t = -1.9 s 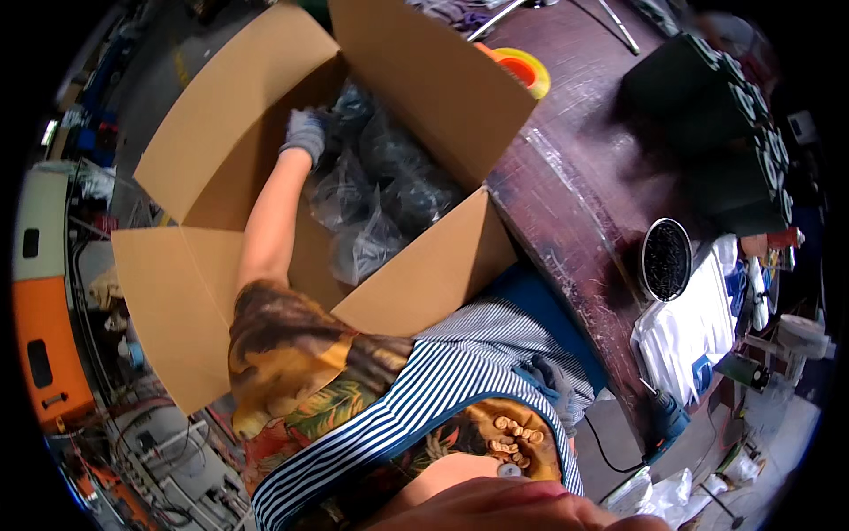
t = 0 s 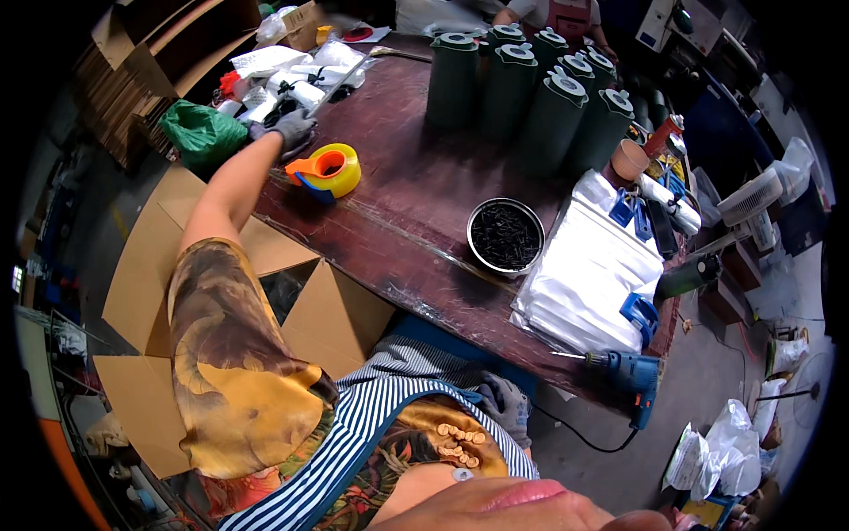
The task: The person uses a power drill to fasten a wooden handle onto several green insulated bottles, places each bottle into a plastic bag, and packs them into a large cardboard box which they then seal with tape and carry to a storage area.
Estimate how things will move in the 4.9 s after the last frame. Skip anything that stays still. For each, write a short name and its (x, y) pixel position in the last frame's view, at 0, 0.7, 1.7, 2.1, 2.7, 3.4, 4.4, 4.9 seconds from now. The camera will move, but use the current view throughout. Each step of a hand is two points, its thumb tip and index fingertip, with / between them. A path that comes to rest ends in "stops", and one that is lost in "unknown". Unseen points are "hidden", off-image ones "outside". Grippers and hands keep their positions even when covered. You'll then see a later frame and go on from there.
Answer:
blue power drill: (629, 374) (629, 374) (629, 374) (629, 374) (629, 374) (629, 374) (594, 377) (571, 377)
metal rod with hooked end: (337, 85) (416, 79) (380, 141) (360, 212) (344, 156) (321, 160) stops
green insulated bottle: (452, 80) (452, 80) (441, 120) (425, 169) (428, 179) (437, 192) (451, 370) (446, 369)
green insulated bottle: (503, 40) (503, 40) (486, 74) (454, 104) (446, 102) (446, 102) hidden hidden
green insulated bottle: (508, 93) (508, 93) (507, 131) (502, 160) (497, 189) stops
green insulated bottle: (552, 125) (552, 125) (566, 154) (563, 169) (557, 196) stops
green insulated bottle: (601, 130) (601, 130) (611, 135) (611, 145) (614, 142) (614, 142) (614, 142) hidden
green insulated bottle: (548, 50) (548, 50) (523, 58) (477, 76) (448, 68) (448, 68) hidden hidden
green insulated bottle: (574, 72) (574, 72) (559, 87) (533, 101) (513, 88) (513, 88) hidden hidden
left hand: (316, 120)/(311, 120) (398, 109)/(391, 95) (339, 175)/(346, 158) (333, 277)/(329, 246) (341, 236)/(335, 217) (474, 146)/(436, 96) (395, 360)/(397, 307) (508, 242)/(489, 227)
right hand: (481, 398)/(487, 376) (485, 392)/(492, 374) (493, 390)/(498, 371) (473, 401)/(477, 377) (462, 394)/(464, 376) (467, 405)/(470, 379) (587, 432)/(612, 421) (558, 434)/(591, 417)

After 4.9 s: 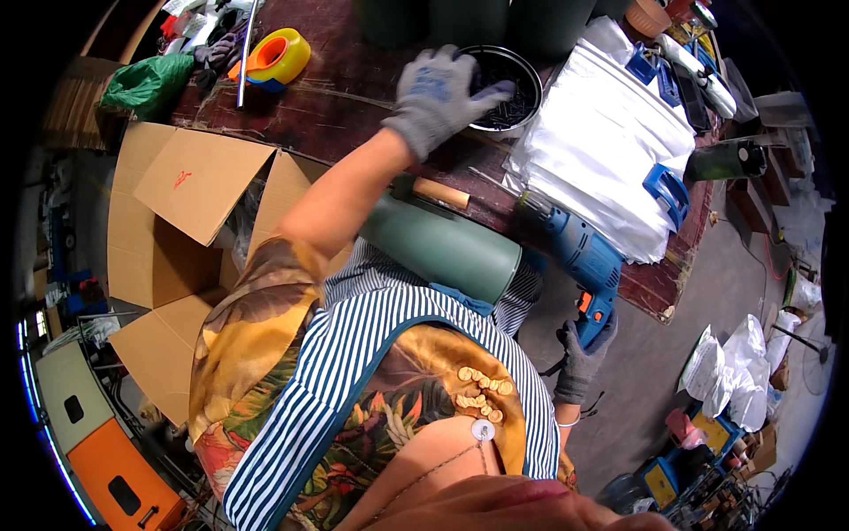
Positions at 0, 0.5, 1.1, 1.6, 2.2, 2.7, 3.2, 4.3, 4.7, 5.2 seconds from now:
blue power drill: (586, 256) (581, 253) (560, 246) (558, 245) (556, 246) (557, 245) (557, 244) (596, 285) (596, 282) (582, 270)
black screw: hidden (445, 107) (448, 146) (447, 142) (446, 140) (445, 142) (439, 145) (487, 201) (483, 210) (466, 211)
left hand: (492, 88)/(466, 73) (444, 94)/(445, 98) (443, 142)/(447, 139) (438, 131)/(442, 134) (438, 131)/(438, 131) (439, 128)/(441, 131) (407, 117)/(404, 118) (428, 187)/(442, 173) (426, 198)/(443, 173) (420, 202)/(439, 176)
right hand: (569, 326)/(607, 308) (569, 309)/(593, 299) (545, 307)/(568, 298) (549, 306)/(564, 294) (550, 303)/(561, 295) (551, 302)/(562, 294) (575, 291)/(563, 285) (621, 324)/(601, 321) (624, 320)/(603, 318) (614, 305)/(593, 308)

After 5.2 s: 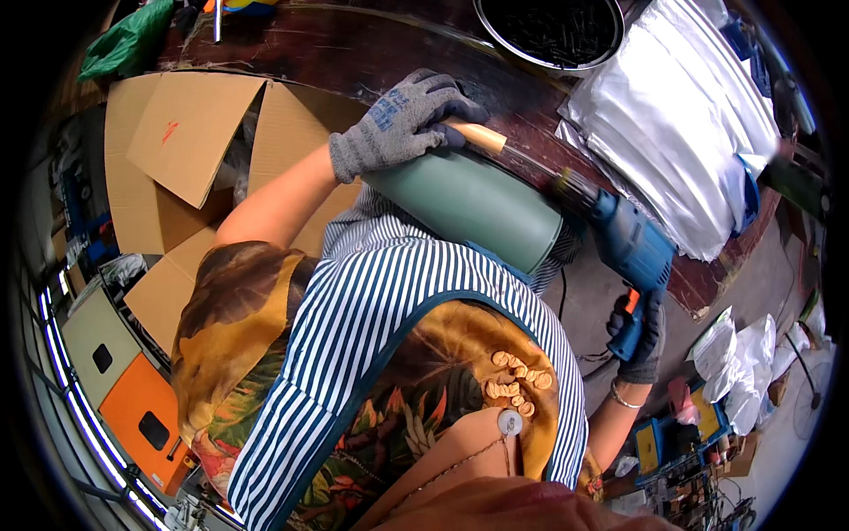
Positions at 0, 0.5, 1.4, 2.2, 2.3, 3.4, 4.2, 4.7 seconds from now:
blue power drill: (630, 244) (623, 250) (707, 255) (698, 270) stops
green insulated bottle: (464, 202) (461, 215) (457, 205) (490, 200) (490, 200) (500, 167) (209, 320) (259, 177)
clear plastic bag: hidden hidden hidden (710, 114) (720, 111) (508, 141) (211, 323) (258, 175)
left hand: (451, 142)/(478, 111) (434, 80)/(463, 88) (522, 220)/(515, 187) (680, 78)/(693, 63) (698, 93)/(711, 79) (410, 205)/(420, 188) (168, 340)/(143, 309) (270, 213)/(265, 196)
right hand: (655, 296)/(632, 288) (671, 281)/(626, 279) (724, 291)/(737, 280) (755, 155)/(749, 148) (766, 163)/(761, 157) (523, 270)/(531, 259) (535, 265)/(534, 237) (511, 261)/(509, 237)

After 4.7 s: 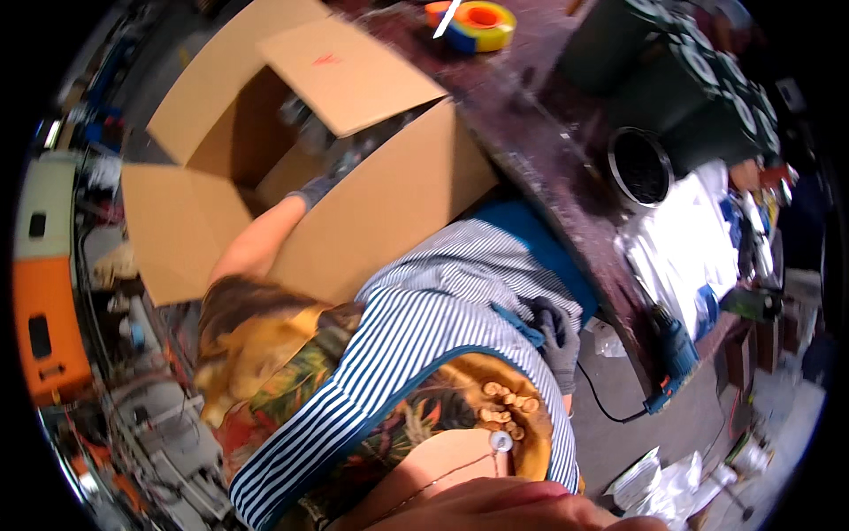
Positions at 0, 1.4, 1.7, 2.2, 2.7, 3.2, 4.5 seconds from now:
blue power drill: (675, 349) (668, 344) (668, 342) (652, 343) (623, 326) (619, 324) (617, 314)
green insulated bottle: hidden (567, 133) (529, 284) (534, 287) (523, 269) stops
black screw: hidden hidden hidden hidden hidden (634, 166) (570, 191)
left hand: (338, 194)/(338, 179) (500, 86)/(518, 57) (505, 224)/(535, 208) (543, 248)/(551, 230) (601, 161)/(614, 142) (630, 160)/(640, 153) (565, 181)/(566, 180)
right hand: (542, 322)/(545, 304) (651, 376)/(676, 379) (650, 376)/(678, 378) (626, 391)/(658, 385) (590, 380)/(627, 375) (581, 377)/(622, 371) (575, 366)/(617, 366)

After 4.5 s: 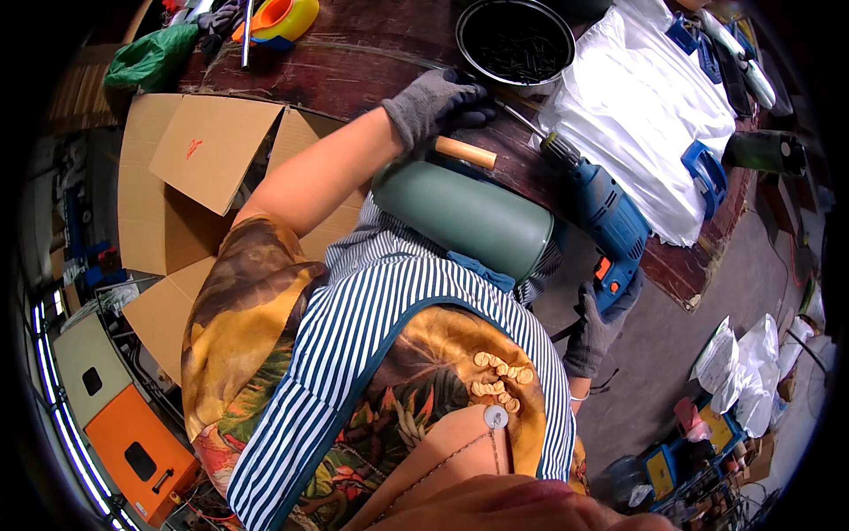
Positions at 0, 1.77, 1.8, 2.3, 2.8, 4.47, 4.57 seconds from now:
blue power drill: (609, 215) (605, 240) (607, 241) (601, 243) (675, 225) (685, 235) (685, 235)
green insulated bottle: (462, 216) (442, 197) (443, 196) (456, 216) (456, 231) (447, 185) (447, 185)
clear plastic bag: hidden hidden hidden hidden hidden (582, 75) (513, 64)
left hand: (482, 95)/(486, 92) (424, 114)/(448, 100) (417, 101)/(442, 94) (445, 142)/(453, 129) (452, 184)/(441, 170) outside (456, 18)/outside
right hand: (587, 286)/(638, 270) (653, 273)/(616, 275) (657, 271)/(616, 273) (640, 275)/(604, 269) (693, 258)/(698, 248) (605, 119)/(597, 110) (576, 134)/(569, 115)

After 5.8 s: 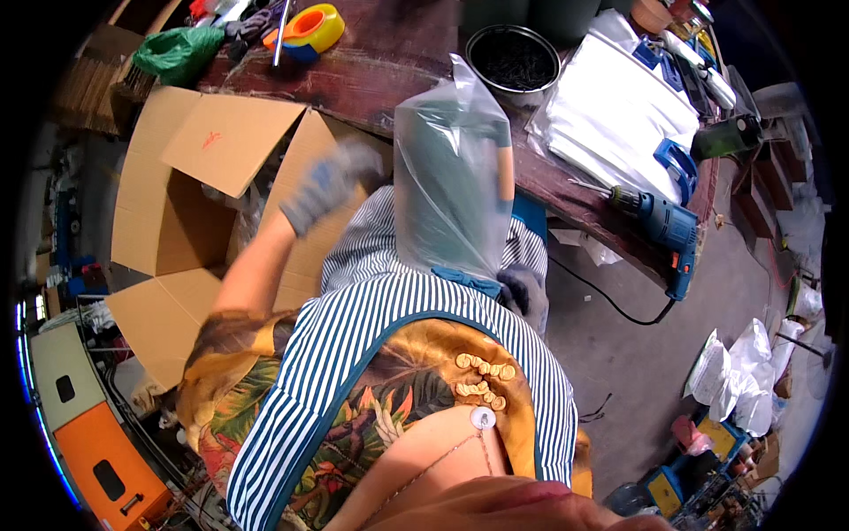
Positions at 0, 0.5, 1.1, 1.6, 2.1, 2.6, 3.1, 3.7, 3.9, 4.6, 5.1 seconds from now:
blue power drill: (667, 224) (667, 224) (667, 224) (667, 224) (667, 224) (672, 229) (622, 219) (621, 230) (621, 220) (628, 200) (619, 188)
green insulated bottle: (451, 183) (315, 217) (174, 228) (263, 229) hidden hidden hidden hidden hidden hidden hidden
green insulated bottle: (495, 13) (495, 13) (495, 13) (495, 13) outside (366, 10) (459, 219) (473, 213) (473, 213) (473, 213) (467, 225)
wooden handle: hidden hidden hidden hidden hidden hidden outside outside outside outside (461, 152)
clear plastic bag: (452, 170) (347, 213) (173, 224) (264, 231) hidden hidden hidden hidden hidden hidden hidden
left hand: (368, 166)/(388, 153) (308, 167)/(335, 128) (152, 215)/(152, 204) (248, 208)/(239, 204) outside outside (404, 147)/(414, 126) (433, 52)/(422, 39) outside (433, 62)/(446, 33) (439, 158)/(450, 135)
right hand: (505, 285)/(507, 273) (514, 280)/(519, 262) (533, 254)/(531, 243) (523, 242)/(520, 229) (552, 250)/(553, 233) (673, 276)/(702, 266) (625, 281)/(656, 273) (616, 293)/(648, 286) (620, 280)/(655, 271) (632, 248)/(672, 229) (506, 196)/(512, 165)

